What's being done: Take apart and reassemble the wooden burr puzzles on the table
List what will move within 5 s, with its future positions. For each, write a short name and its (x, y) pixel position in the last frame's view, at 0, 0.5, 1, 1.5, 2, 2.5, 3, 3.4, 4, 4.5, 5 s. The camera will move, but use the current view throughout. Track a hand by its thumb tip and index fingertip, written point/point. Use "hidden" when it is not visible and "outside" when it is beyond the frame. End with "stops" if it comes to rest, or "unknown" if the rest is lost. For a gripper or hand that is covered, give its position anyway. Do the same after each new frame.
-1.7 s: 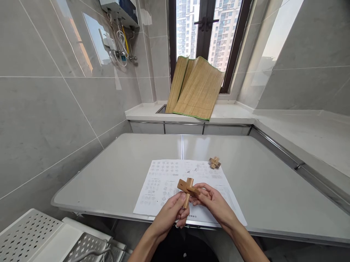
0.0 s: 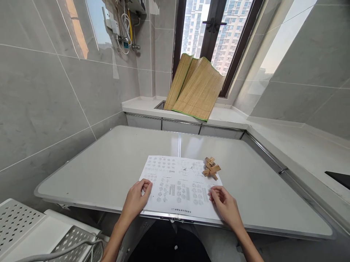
light wooden notched puzzle block: (209, 162) (209, 162) (209, 162) (209, 162) (209, 162) (209, 162) (209, 162) (209, 162) (199, 148) (173, 154) (173, 160)
left hand: (152, 184)/(151, 189) (152, 185)/(151, 190) (152, 185)/(151, 190) (151, 184)/(149, 190) (164, 173)/(163, 177) (200, 157)/(200, 160) (198, 156)/(198, 154) (205, 157)/(208, 154) (197, 145)/(197, 146) (173, 149)/(170, 154) (169, 161)/(172, 158)
right hand: (211, 190)/(212, 191) (214, 189)/(213, 192) (213, 189)/(213, 193) (213, 189)/(213, 193) (214, 188)/(214, 191) (213, 186)/(212, 191) (213, 184)/(212, 191) (213, 182)/(212, 190) (214, 182)/(212, 190) (200, 173)/(199, 182) (175, 156)/(178, 165)

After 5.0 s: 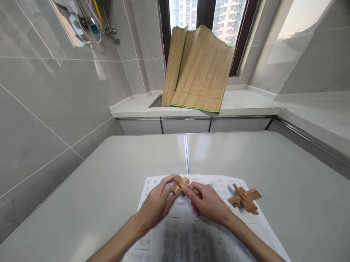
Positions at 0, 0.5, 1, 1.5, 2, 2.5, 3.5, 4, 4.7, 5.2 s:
light wooden notched puzzle block: (181, 185) (182, 200) (180, 202) (181, 201) (176, 195) (176, 193) (174, 184) (162, 183) (167, 192) (165, 192)
light wooden notched puzzle block: hidden hidden hidden hidden (179, 186) (179, 183) (170, 190) stops
light wooden notched puzzle block: hidden hidden hidden hidden (186, 187) (187, 187) (176, 203) (184, 192) (179, 195) (179, 194)
left hand: (174, 195)/(178, 191) (182, 221)/(181, 182) (187, 221)/(182, 188) (186, 218)/(185, 186) (176, 202)/(175, 181) (176, 196)/(175, 193) (170, 189)/(168, 192) (161, 187)/(158, 191) (176, 205)/(174, 180) (175, 203)/(172, 177)
right hand: (184, 188)/(190, 201) (189, 197)/(185, 213) (185, 202)/(182, 205) (187, 200)/(184, 199) (190, 192)/(188, 190) (190, 192)/(188, 190) (184, 205)/(182, 204) (190, 199)/(193, 201) (184, 204)/(188, 206) (187, 202)/(185, 200)

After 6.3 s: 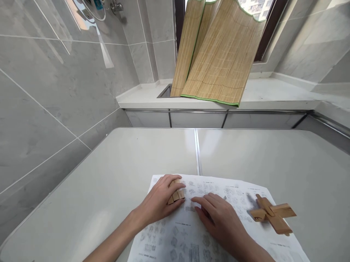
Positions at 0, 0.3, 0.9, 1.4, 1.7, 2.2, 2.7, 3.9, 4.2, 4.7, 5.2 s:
dark wooden slotted puzzle slat: (271, 213) (271, 213) (271, 213) (271, 213) (266, 209) (263, 208) (236, 222) (213, 246) (209, 260) outside outside
light wooden notched puzzle block: (172, 199) (166, 186) (165, 183) (163, 184) (159, 187) (153, 191) stops
light wooden notched puzzle block: (176, 196) (168, 184) (166, 181) (165, 183) (161, 186) (156, 193) stops
light wooden notched puzzle block: (181, 194) (171, 182) (168, 178) (167, 181) (165, 186) (160, 195) stops
left hand: (182, 200)/(187, 187) (173, 184)/(171, 180) (171, 181)/(170, 178) (170, 185)/(168, 175) (177, 198)/(178, 189) (190, 247)/(196, 241) outside outside/(209, 260) outside outside outside
right hand: (199, 206)/(192, 203) (200, 205)/(194, 207) (200, 205)/(194, 208) (212, 223)/(203, 221) (266, 236)/(257, 223) (295, 237)/(290, 229) outside/(257, 261) outside/(222, 252) outside/(218, 261) outside outside

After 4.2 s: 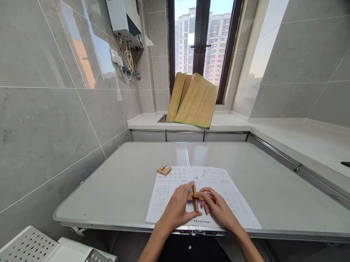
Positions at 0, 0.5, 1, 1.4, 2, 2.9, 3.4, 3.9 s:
dark wooden slotted puzzle slat: (195, 198) (196, 200) (197, 200) (194, 199) (189, 190) (193, 196) (193, 200) (194, 199)
dark wooden notched puzzle slat: (197, 196) (198, 197) (199, 195) (203, 190) (202, 188) (196, 188) stops
dark wooden notched puzzle slat: hidden hidden (190, 197) (188, 197) (185, 192) (194, 195) (198, 201) (199, 202)
left hand: (201, 219)/(196, 183) (200, 217)/(197, 187) (201, 217)/(195, 186) (197, 212)/(192, 185) (195, 203)/(185, 182) (199, 209)/(190, 190) (201, 213)/(193, 194) (202, 216)/(194, 195)
right hand: (203, 193)/(199, 193) (204, 194)/(199, 194) (206, 192)/(200, 191) (213, 189)/(207, 187) (210, 190)/(210, 191) (200, 205)/(195, 193) (199, 206)/(195, 199) (201, 202)/(194, 195)

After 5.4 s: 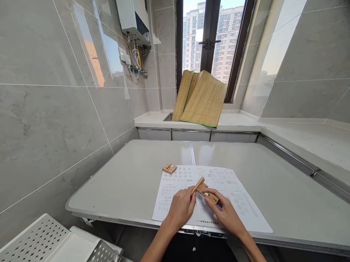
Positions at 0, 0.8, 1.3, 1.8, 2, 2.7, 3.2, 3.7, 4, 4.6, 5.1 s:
dark wooden slotted puzzle slat: (197, 186) (197, 185) (197, 185) (198, 186) (197, 185) (197, 185) (198, 185) (193, 182) (192, 184) (189, 190) (190, 194)
dark wooden notched puzzle slat: (211, 196) (209, 198) (210, 197) (209, 197) (209, 197) (210, 197) (210, 196) (209, 196) (212, 186) (215, 188) (206, 194)
left hand: (195, 195)/(200, 190) (194, 194)/(197, 191) (194, 194)/(198, 193) (193, 193)/(196, 194) (193, 193)/(197, 193) (194, 193)/(196, 195) (194, 193)/(198, 192) (190, 191)/(193, 190) (189, 190)/(191, 192) (189, 192)/(186, 198) (199, 203)/(196, 189)
right hand: (206, 199)/(202, 194) (204, 204)/(202, 196) (206, 200)/(204, 195) (206, 202)/(202, 195) (205, 203)/(201, 194) (206, 201)/(203, 195) (208, 200)/(205, 196) (208, 201)/(205, 199) (216, 190)/(215, 187) (220, 191)/(219, 191) (211, 195)/(207, 195)

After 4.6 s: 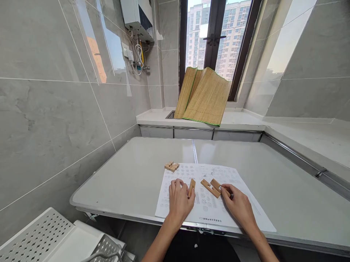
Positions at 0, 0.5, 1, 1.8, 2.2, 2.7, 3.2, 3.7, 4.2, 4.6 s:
dark wooden slotted puzzle slat: (191, 187) (193, 191) (199, 194) hidden hidden (159, 182) stops
dark wooden notched puzzle slat: (209, 188) (204, 189) (208, 194) (175, 184) (166, 173) (164, 180) stops
dark wooden notched puzzle slat: (217, 186) (209, 191) (208, 195) (176, 184) (169, 172) (169, 178) stops
left hand: (192, 189)/(189, 195) (201, 201)/(199, 187) (213, 208)/(207, 182) (181, 188)/(179, 177) (172, 175)/(167, 166) (160, 164)/(161, 163) (155, 163)/(158, 164) (155, 163)/(156, 165) (155, 162)/(157, 166) (155, 160)/(158, 165)
right hand: (223, 189)/(221, 189) (214, 193)/(210, 193) (213, 198)/(206, 193) (214, 196)/(209, 195) stops

